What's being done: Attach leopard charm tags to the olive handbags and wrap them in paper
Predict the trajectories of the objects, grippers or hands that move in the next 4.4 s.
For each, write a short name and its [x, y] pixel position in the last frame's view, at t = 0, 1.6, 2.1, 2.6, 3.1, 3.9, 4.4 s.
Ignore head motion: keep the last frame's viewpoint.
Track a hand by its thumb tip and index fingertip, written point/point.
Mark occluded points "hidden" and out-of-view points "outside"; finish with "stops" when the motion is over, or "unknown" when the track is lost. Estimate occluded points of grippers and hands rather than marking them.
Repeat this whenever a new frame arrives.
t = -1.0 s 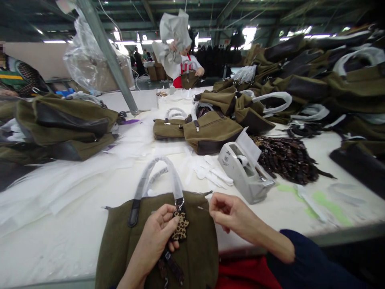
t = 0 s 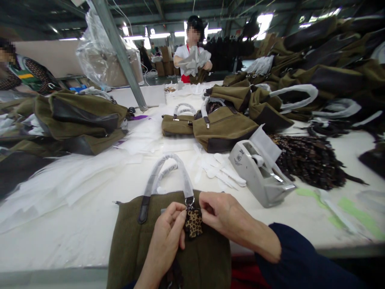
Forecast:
leopard charm with braided tassel: [194, 222] [202, 210] [194, 216] [190, 217] [190, 218] [199, 212] [201, 212]
right hand: [206, 212]/[208, 214] [214, 210]/[200, 202] [203, 212]/[206, 215] [190, 219]/[185, 217] [188, 218]/[183, 221] [195, 213]/[192, 216] [196, 214]/[196, 216]

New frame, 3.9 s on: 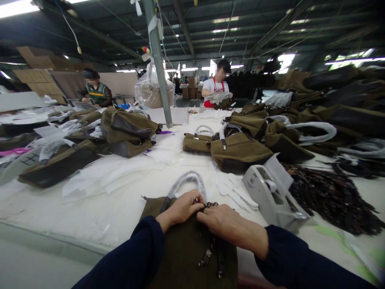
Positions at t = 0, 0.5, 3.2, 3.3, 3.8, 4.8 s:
leopard charm with braided tassel: [211, 221] [213, 221] [218, 209] [224, 209] [216, 215] [213, 216]
right hand: [207, 221]/[204, 223] [208, 222]/[207, 224] [218, 213]/[223, 218] [222, 208]/[225, 217] [216, 207]/[219, 209] [213, 208]/[211, 211]

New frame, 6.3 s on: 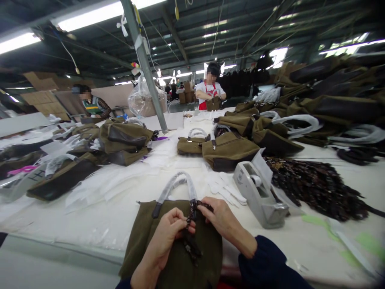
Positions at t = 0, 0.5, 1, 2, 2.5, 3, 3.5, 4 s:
leopard charm with braided tassel: [192, 218] [189, 214] [191, 212] [191, 221] [193, 223] [192, 220] [190, 221] [189, 228]
left hand: [192, 221]/[186, 221] [189, 211]/[186, 218] [191, 213]/[189, 220] [191, 210]/[190, 219] [194, 222]/[189, 228] [194, 227]/[191, 231] [199, 225]/[190, 219] [199, 225]/[193, 226]
right hand: [200, 207]/[201, 213] [200, 213]/[198, 213] [203, 209]/[201, 209] [196, 225]/[199, 221] [197, 222]/[197, 220] [199, 223]/[198, 220] [198, 225]/[198, 220] [188, 216]/[190, 214]

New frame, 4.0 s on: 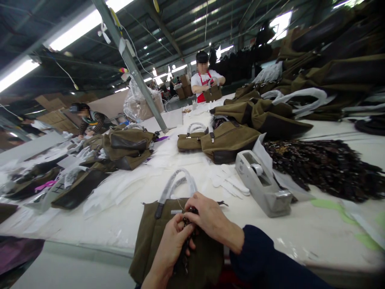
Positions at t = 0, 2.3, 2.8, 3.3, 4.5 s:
white wrapping paper sheet: hidden [136, 175] [141, 168] [166, 258] [192, 259]
right hand: [187, 213]/[188, 211] [140, 173]/[142, 171] [143, 166]/[147, 166] [192, 261]/[178, 268] [211, 225]/[196, 221]

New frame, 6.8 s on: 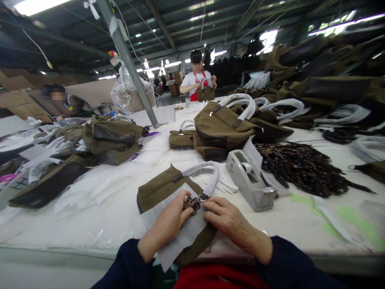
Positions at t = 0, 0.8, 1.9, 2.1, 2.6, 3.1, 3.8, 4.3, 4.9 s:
leopard charm with braided tassel: [191, 206] [187, 206] [168, 216] hidden hidden hidden hidden hidden hidden
white wrapping paper sheet: [173, 227] [166, 228] [163, 216] [162, 211] [161, 210] [160, 211] [161, 212] [166, 212] [167, 213]
left hand: [193, 208]/[193, 201] [189, 210]/[190, 205] [193, 230]/[201, 216] [187, 224]/[194, 209] [185, 221]/[195, 208] [186, 221]/[194, 211] [186, 209]/[191, 203] [189, 206]/[190, 214] [192, 211]/[196, 211]
right hand: [208, 218]/[207, 220] [195, 209]/[192, 211] [191, 205]/[190, 206] [190, 205]/[190, 205] [189, 204]/[189, 200] [183, 196]/[184, 199] [192, 205]/[189, 209] [203, 219]/[195, 211] [200, 223]/[194, 207]

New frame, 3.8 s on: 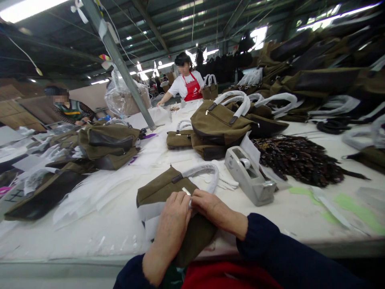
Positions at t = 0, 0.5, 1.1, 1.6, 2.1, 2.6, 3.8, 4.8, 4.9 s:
white wrapping paper sheet: [162, 214] [168, 214] [168, 215] [169, 217] [168, 213] [171, 210] [175, 207] [166, 212] [166, 212]
piece of clear tape: hidden hidden hidden hidden hidden hidden [281, 187] [191, 196] [192, 196]
left hand: [188, 210]/[192, 204] [191, 207]/[191, 214] [193, 211]/[198, 211] [195, 217]/[200, 214] [188, 212]/[195, 206] [188, 208]/[195, 204] [180, 207]/[196, 204] [187, 209]/[195, 206] [186, 209]/[195, 205]
right hand: [193, 206]/[190, 209] [205, 219]/[196, 211] [203, 222]/[195, 207] [208, 220]/[200, 207] [205, 213]/[197, 201] [216, 207]/[210, 196] [283, 189]/[286, 198] [193, 197]/[196, 201] [193, 198]/[197, 201]

